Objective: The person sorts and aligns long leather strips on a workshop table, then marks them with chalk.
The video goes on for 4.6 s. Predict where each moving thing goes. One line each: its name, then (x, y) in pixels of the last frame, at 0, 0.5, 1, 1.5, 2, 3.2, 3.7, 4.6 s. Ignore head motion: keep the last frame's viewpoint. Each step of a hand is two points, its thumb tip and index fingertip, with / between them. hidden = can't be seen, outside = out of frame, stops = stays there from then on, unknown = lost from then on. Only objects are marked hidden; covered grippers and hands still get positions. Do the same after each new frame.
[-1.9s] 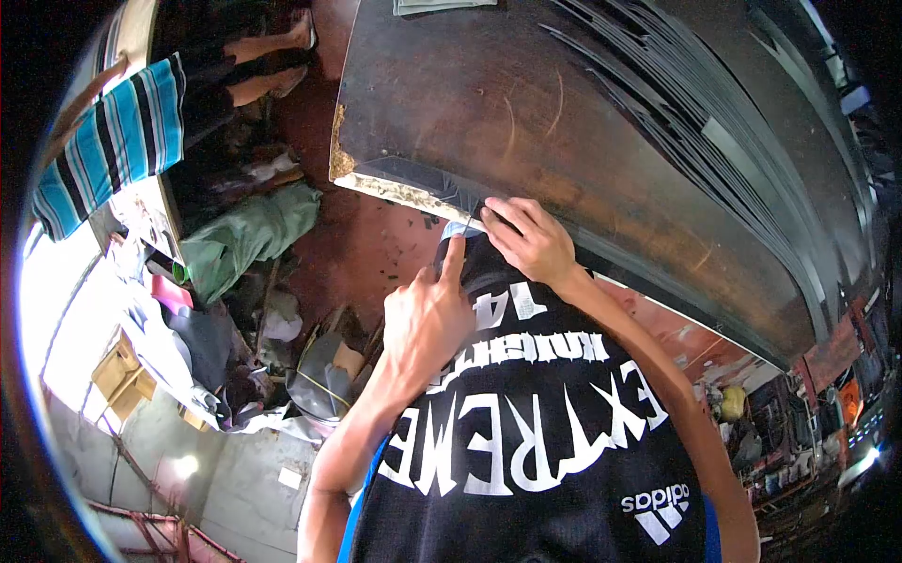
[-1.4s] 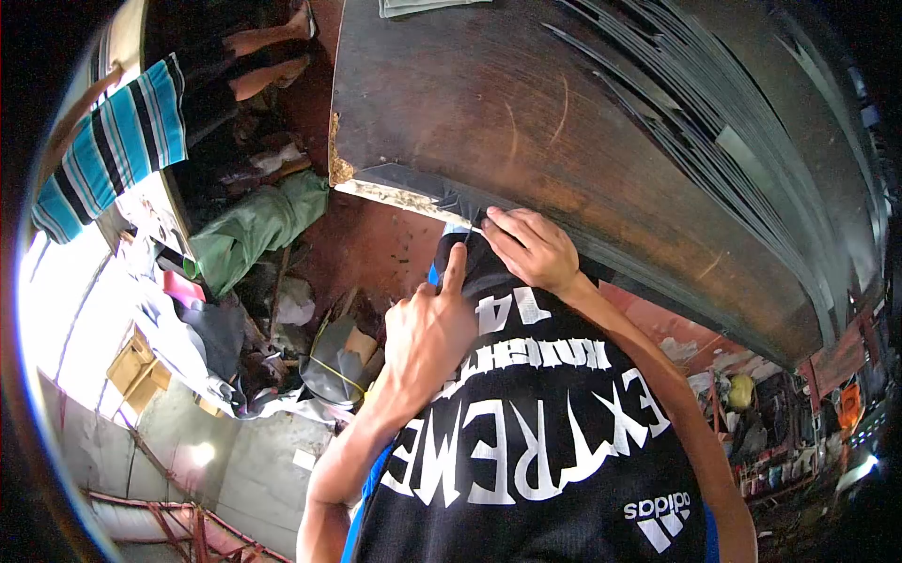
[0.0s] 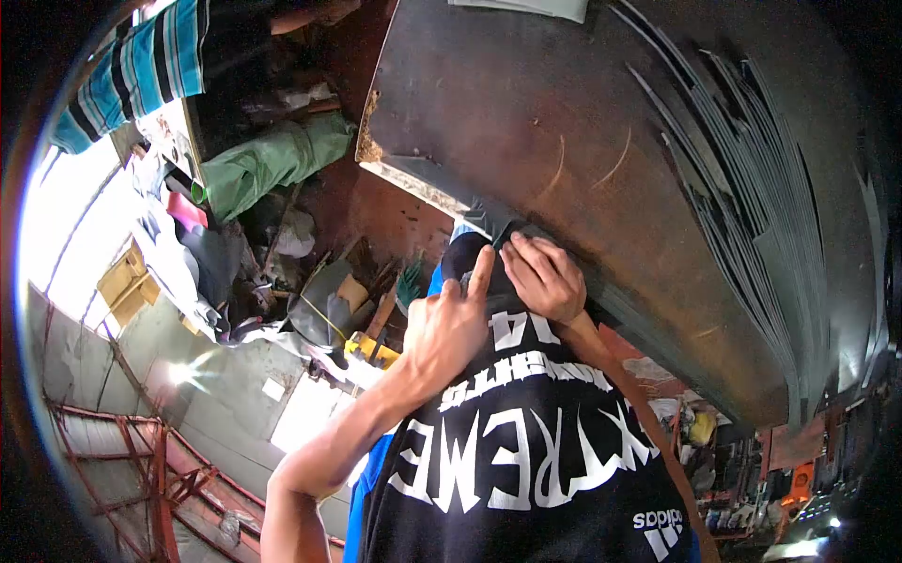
teal-bladed cutting knife: (496, 242) (494, 247) (488, 251) (482, 262) (487, 254) (477, 264) (490, 246) (483, 253)
long black leather strip: (620, 312) (613, 327) (602, 339) (614, 335) (619, 326) (604, 339) stops
left hand: (469, 308)/(487, 244) (471, 292)/(481, 255) (462, 302)/(477, 260) (454, 318)/(471, 271) (460, 319)/(477, 257) (453, 317)/(468, 268) (463, 303)/(477, 255) (461, 310)/(472, 257)

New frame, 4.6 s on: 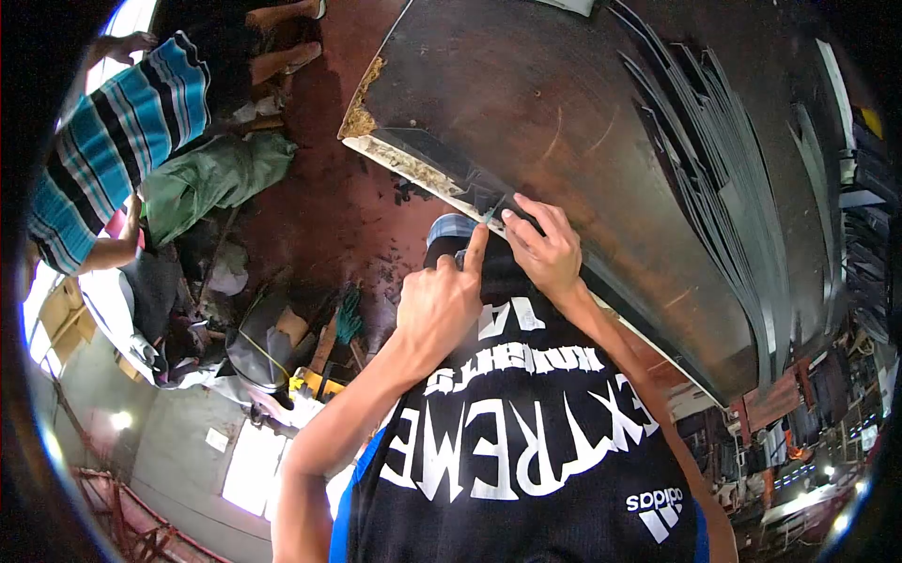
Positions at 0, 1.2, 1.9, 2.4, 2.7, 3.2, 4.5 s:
teal-bladed cutting knife: (486, 218) (420, 245) (485, 224) (494, 214) (496, 209) (501, 199) (490, 218)
long black leather strip: (615, 289) (592, 320) (608, 304) (619, 284) (619, 270) (621, 270) (618, 286)
left hand: (463, 284)/(476, 223) (400, 267)/(428, 238) (464, 282)/(474, 230) (478, 283)/(483, 219) (483, 281)/(483, 219) (487, 269)/(489, 204) (469, 282)/(480, 222)

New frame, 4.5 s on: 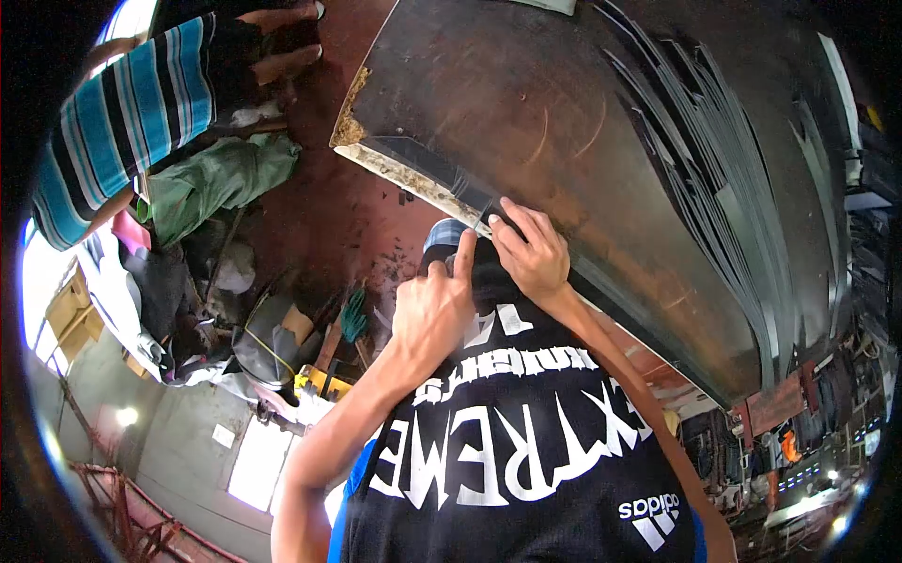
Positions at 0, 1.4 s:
long black leather strip: (606, 293) (600, 310)

